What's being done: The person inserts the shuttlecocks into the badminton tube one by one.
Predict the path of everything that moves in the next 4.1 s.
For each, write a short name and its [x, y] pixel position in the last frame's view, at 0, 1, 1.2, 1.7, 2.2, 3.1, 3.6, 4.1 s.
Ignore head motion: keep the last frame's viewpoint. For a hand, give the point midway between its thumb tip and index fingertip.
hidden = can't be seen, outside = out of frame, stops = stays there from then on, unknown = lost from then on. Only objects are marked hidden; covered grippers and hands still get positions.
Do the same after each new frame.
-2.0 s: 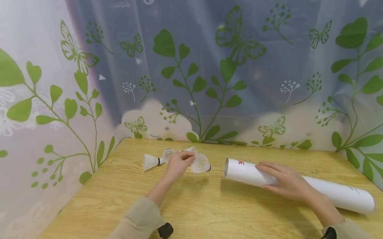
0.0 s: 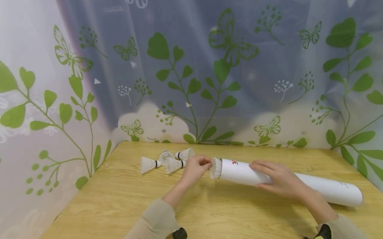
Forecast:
left hand: [211, 161] [216, 164] [217, 164] [218, 165] [219, 165] [215, 162] [186, 158] [173, 159]

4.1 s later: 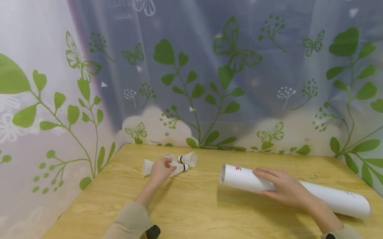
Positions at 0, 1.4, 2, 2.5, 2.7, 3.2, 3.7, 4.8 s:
white feather shuttlecock: [178, 169] [184, 163] [197, 163] [209, 167] [211, 169] [217, 173] [218, 173] hidden
left hand: [175, 162] [178, 159] [190, 160] [202, 163] [204, 164] [213, 168] [215, 169] [219, 171]

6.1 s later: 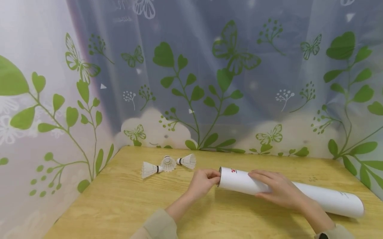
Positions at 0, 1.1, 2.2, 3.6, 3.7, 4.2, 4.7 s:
white feather shuttlecock: [151, 169] [151, 169] [152, 168] [163, 163] [168, 163] [183, 166] [196, 169]
left hand: [220, 175] [172, 159] [149, 164] [159, 157] [163, 157] [178, 160] [191, 162]

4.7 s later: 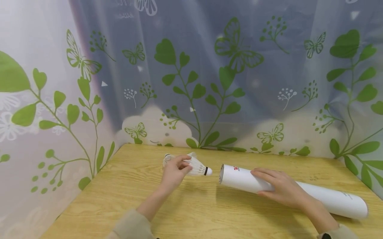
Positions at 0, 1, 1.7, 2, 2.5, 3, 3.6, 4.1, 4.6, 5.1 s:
white feather shuttlecock: [198, 168] [216, 170] [220, 173] [219, 174] hidden hidden hidden hidden hidden hidden
left hand: [192, 160] [212, 164] [217, 167] [217, 169] [219, 171] [219, 170] [219, 170] [197, 159] [168, 153] [167, 156]

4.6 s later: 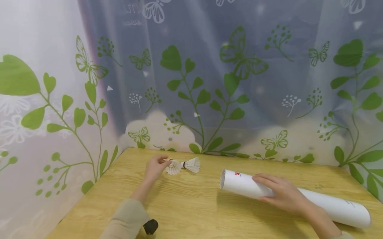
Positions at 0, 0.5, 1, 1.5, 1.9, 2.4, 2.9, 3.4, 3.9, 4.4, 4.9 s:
white feather shuttlecock: [174, 167] [174, 166] [174, 166] [171, 166] [170, 165] [175, 164] [189, 169] [208, 176] [219, 177] [221, 177] [223, 177]
left hand: [172, 157] [170, 160] [170, 161] [166, 161] [164, 161] [169, 159] [183, 163] [201, 167] [214, 170] [216, 173] [221, 175]

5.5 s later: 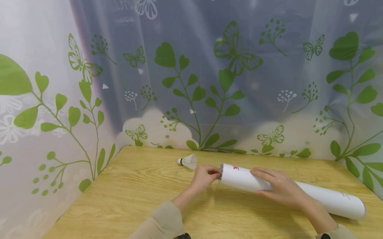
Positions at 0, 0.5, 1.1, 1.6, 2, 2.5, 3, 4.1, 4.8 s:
white feather shuttlecock: [189, 161] [189, 161] [189, 161] [191, 161] [192, 161] [192, 162] [191, 162] [194, 160] [207, 166]
left hand: [220, 172] [220, 171] [219, 170] [202, 157] [195, 153] [193, 155] [189, 157] [188, 155] [200, 159]

